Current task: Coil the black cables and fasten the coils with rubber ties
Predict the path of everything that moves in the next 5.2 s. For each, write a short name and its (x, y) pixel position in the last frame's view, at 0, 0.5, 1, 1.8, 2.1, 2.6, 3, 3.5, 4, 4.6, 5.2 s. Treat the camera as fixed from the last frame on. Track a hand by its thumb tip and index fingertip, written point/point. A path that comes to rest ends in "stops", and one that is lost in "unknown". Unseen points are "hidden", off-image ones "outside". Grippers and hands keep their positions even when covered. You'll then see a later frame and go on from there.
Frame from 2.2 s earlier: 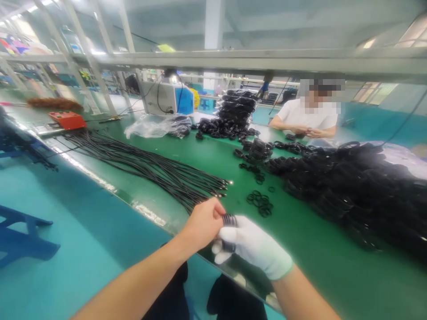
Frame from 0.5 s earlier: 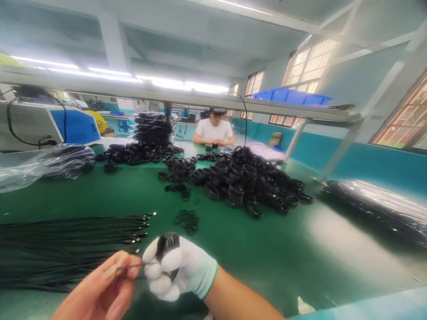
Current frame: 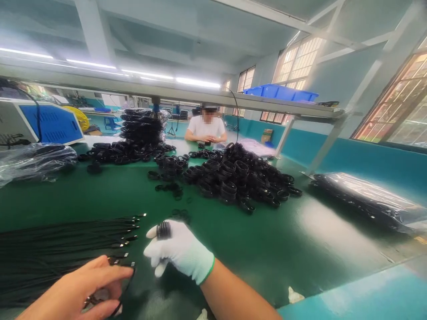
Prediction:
black cable: (163, 232) (136, 282) (149, 274) (135, 273) (124, 270) (123, 278) (122, 285) (123, 278) (119, 284) (245, 198) hidden
right hand: (139, 265)/(144, 245) (130, 311)/(132, 262) outside/(126, 283) (146, 244)/(119, 279) (125, 274)/(117, 262) (118, 296)/(112, 272) (114, 315)/(109, 279) (123, 293)/(112, 272) (119, 296)/(112, 280) (242, 202)/(245, 193) (168, 219)/(174, 202)

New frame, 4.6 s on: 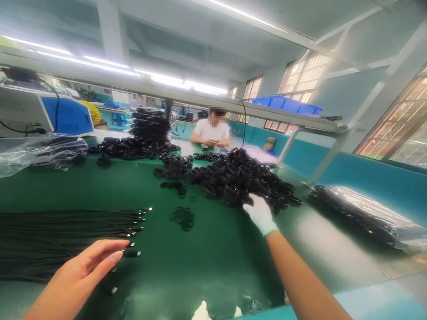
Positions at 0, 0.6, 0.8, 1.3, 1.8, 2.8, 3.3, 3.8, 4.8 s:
black cable: hidden hidden hidden outside (78, 215) (139, 268) (137, 267) (153, 254) (157, 253)
left hand: (122, 252)/(127, 245) (146, 302)/(153, 290) (40, 297)/(49, 291) (4, 256)/(6, 247) (64, 215)/(75, 210) (119, 281)/(124, 284) (126, 247)/(130, 251) unknown
right hand: (245, 204)/(248, 196) (179, 211)/(184, 197) (133, 249)/(141, 231) (134, 253)/(142, 238) (135, 244)/(100, 280) (183, 200)/(175, 195) (142, 260)/(111, 276) (157, 227)/(143, 231) (155, 234)/(135, 229)

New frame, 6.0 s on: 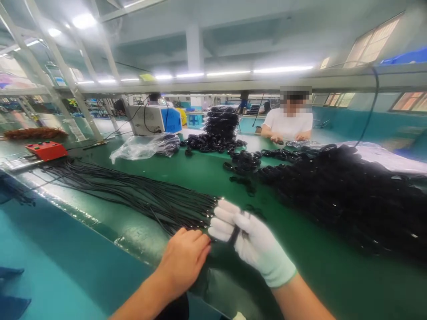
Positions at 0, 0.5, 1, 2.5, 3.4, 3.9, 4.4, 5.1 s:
black cable: (235, 233) (213, 275) (228, 238) (216, 265) (214, 265) (220, 273) (214, 278) (219, 253)
left hand: (205, 242)/(206, 249) (207, 257)/(206, 251) (197, 241)/(201, 249) (208, 242)/(209, 242) (208, 259)/(212, 256) (213, 262)/(228, 250) (204, 258)/(222, 255) (208, 236)/(216, 230)
right hand: (237, 215)/(225, 207) (208, 265)/(200, 266) (230, 219)/(219, 211) (212, 260)/(199, 260) (210, 290)/(196, 312) (216, 304)/outside (228, 284)/(213, 275) (213, 259)/(199, 248)

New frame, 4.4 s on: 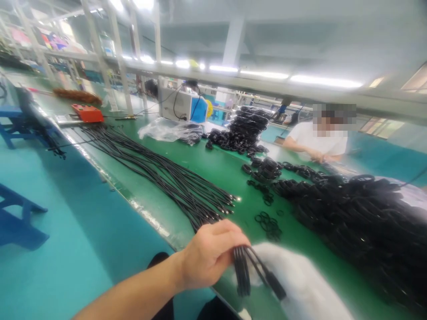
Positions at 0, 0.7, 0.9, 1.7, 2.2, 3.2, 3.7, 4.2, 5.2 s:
black cable: (243, 268) (245, 248) (243, 246) (248, 249) (265, 236) (265, 233) (267, 229) (247, 238) (264, 233)
left hand: (234, 248)/(253, 250) (234, 229)/(241, 226) (233, 229)/(239, 230) (232, 227)/(232, 224) (246, 216)/(249, 216) (244, 227)/(240, 231) (240, 257)/(245, 247) (244, 267)/(246, 236) (253, 222)/(266, 214)
right hand: (267, 278)/(241, 266) (243, 252)/(225, 237) (240, 246)/(225, 238) (244, 245)/(232, 240) (267, 226)/(257, 219) (267, 236)/(255, 223) (255, 238)/(251, 224) (236, 253)/(242, 211) (261, 249)/(243, 220)

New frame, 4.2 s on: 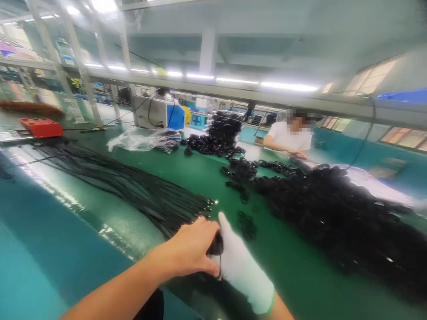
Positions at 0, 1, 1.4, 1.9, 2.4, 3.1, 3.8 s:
black cable: (217, 244) (227, 237) (217, 239) (219, 236) (211, 231) (209, 235) (214, 237)
left hand: (212, 276)/(216, 242) (217, 227)/(229, 216) (210, 224)/(223, 224) (214, 225)/(223, 216) (211, 230)/(209, 233) (200, 231)/(210, 225) (206, 223)/(216, 216)
right hand: (205, 262)/(213, 216) (222, 254)/(209, 226) (224, 226)/(206, 235) (225, 218)/(205, 230) (210, 242)/(205, 222) (207, 252)/(203, 229) (218, 237)/(205, 228)

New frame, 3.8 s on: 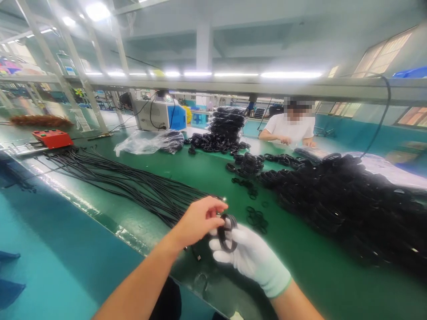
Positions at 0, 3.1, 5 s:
black cable: hidden (198, 204) (235, 245)
left hand: (218, 220)/(227, 212) (182, 197)/(186, 197) (226, 216)/(226, 222)
right hand: (232, 232)/(218, 225) (214, 243)/(203, 235) (236, 243)/(211, 241)

